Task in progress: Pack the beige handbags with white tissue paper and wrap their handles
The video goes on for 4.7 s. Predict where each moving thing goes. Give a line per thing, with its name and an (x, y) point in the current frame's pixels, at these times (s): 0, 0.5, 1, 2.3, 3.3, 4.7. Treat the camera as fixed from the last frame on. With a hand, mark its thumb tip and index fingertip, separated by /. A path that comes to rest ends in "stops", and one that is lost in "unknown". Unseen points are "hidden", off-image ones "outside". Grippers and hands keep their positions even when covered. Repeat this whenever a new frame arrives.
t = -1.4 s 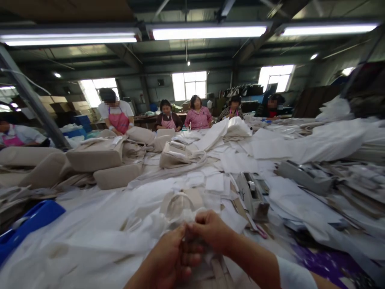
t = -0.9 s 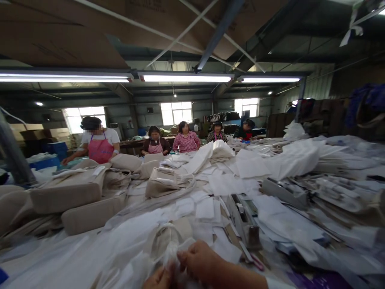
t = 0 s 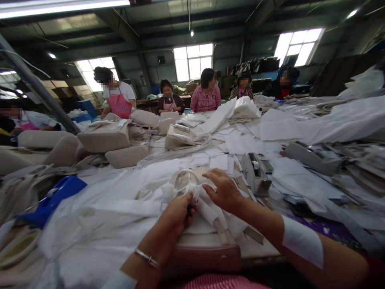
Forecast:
beige handbag: (196, 229) (196, 227) (196, 225) (198, 224) (187, 228) (185, 221)
white tissue handle wrap: (194, 193) (194, 189) (197, 188) (199, 189) (213, 197) (209, 203)
left hand: (194, 190)/(196, 201) (190, 189)/(193, 196) (190, 187)/(193, 195) (194, 183)/(195, 193) (217, 211)/(213, 214) (210, 210)/(208, 221)
right hand: (204, 188)/(202, 183) (202, 183)/(207, 186) (208, 184)/(206, 179) (202, 201)/(210, 204) (212, 207)/(213, 208) (222, 245)/(214, 239)

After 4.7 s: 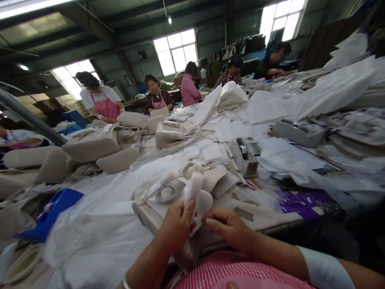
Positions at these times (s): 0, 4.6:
beige handbag: (171, 213) (149, 200)
white tissue handle wrap: (194, 193) (179, 180)
left hand: (195, 199)/(195, 209) (177, 184)/(178, 191)
right hand: (206, 229)/(200, 224) (230, 177)/(230, 172)

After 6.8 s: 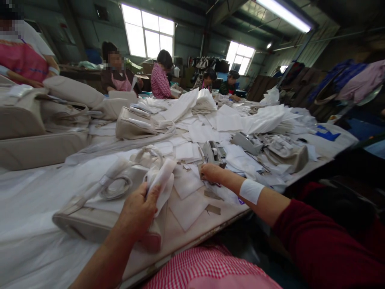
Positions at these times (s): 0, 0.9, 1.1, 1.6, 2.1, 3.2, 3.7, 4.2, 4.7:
beige handbag: (114, 205) (111, 213) (111, 212) (124, 206) (128, 202) (141, 210) (144, 206) (127, 215) (118, 222)
white tissue handle wrap: (162, 178) (161, 180) (162, 180) (163, 177) (165, 176) (162, 178) (160, 179) (170, 186) (165, 186)
thin cardboard strip: hidden hidden hidden (183, 181) (197, 170) (179, 198) (170, 188) (159, 186) (152, 190)
left hand: (160, 185)/(159, 192) (159, 186)/(159, 193) (159, 186)/(159, 192) (161, 184)/(159, 192) (163, 183)/(160, 192) (159, 185)/(157, 196) (159, 187)/(157, 198) (166, 195)/(164, 200) (160, 198)/(165, 204)
right hand: (201, 178)/(202, 174) (205, 168)/(207, 168) (210, 175)/(210, 178) (186, 190)/(186, 185) (194, 173)/(193, 171) (182, 204)/(178, 206) (175, 193)/(175, 202) (169, 195)/(168, 200) (158, 197)/(153, 189)

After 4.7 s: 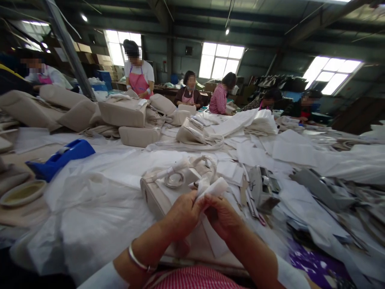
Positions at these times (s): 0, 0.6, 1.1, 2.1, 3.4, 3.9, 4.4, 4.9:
white tissue handle wrap: (213, 190) (215, 193) (218, 193) (208, 192) (215, 209) (214, 210) (214, 213) (215, 214)
thin cardboard strip: (202, 189) (203, 191) (205, 191) (203, 194) (211, 206) (209, 206) stops
left hand: (208, 198)/(209, 206) (211, 205)/(204, 204) (211, 202)/(208, 204) (209, 205)/(209, 209) (214, 211)/(210, 218) (214, 214)/(210, 216) (215, 215)/(212, 214) (216, 216)/(213, 213)
right hand: (206, 197)/(202, 189) (206, 196)/(202, 185) (210, 194)/(203, 195) (207, 205)/(208, 206) (219, 212)/(214, 210) (209, 200)/(210, 208) (212, 204)/(213, 210) (213, 208)/(212, 211)

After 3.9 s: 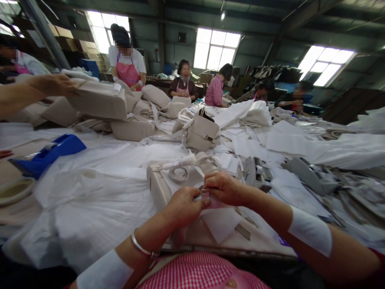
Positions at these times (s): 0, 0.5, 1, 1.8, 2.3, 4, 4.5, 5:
beige handbag: (176, 193) (176, 193) (177, 193) (177, 193) (177, 193) (179, 187) (180, 184) (179, 181)
white tissue handle wrap: (209, 199) (209, 201) (210, 202) (210, 203) (204, 202) (211, 184) stops
thin cardboard strip: (205, 195) (204, 197) (203, 197) (204, 199) (200, 196) (202, 182) stops
left hand: (209, 202)/(205, 205) (210, 203)/(207, 203) (210, 204)/(208, 201) (208, 206)/(207, 206) (206, 199)/(206, 203) (204, 186)/(202, 182) (207, 184)/(202, 180) (205, 184)/(199, 180)
right hand: (204, 190)/(205, 197) (207, 193)/(208, 199) (208, 197)/(207, 200) (209, 198)/(212, 203) (207, 197)/(209, 200) unknown

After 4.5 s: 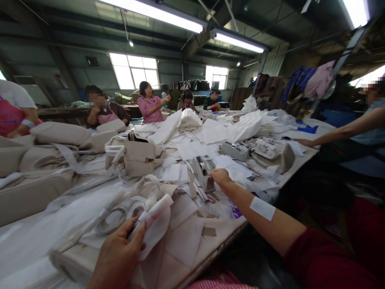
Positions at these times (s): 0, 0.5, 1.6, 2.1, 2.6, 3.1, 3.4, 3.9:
beige handbag: (108, 249) (110, 243) (107, 259) (105, 260) (105, 264) (116, 260) (122, 257) (125, 261)
white tissue handle wrap: (155, 217) (156, 214) (158, 213) (159, 213) (148, 211) (146, 215) (154, 216) (147, 222)
thin cardboard strip: (144, 219) (146, 218) (147, 223) (146, 223) (136, 224) (135, 228) (143, 224) hidden
piece of clear tape: hidden (210, 185) (150, 223) (147, 227) (137, 225) hidden hidden hidden
left hand: (146, 222)/(144, 219) (147, 222)/(144, 219) (146, 230)/(148, 224) (143, 231)/(146, 221) (136, 226)/(141, 235) (147, 231)/(143, 229) (148, 230)/(138, 224) (139, 222)/(137, 228)
right hand: (207, 171)/(208, 170) (211, 186)/(212, 190) (148, 219)/(156, 230) (143, 229)/(156, 231) (139, 230)/(148, 238) (161, 221)/(163, 230) (158, 243)/(160, 258) (167, 221)/(170, 222)

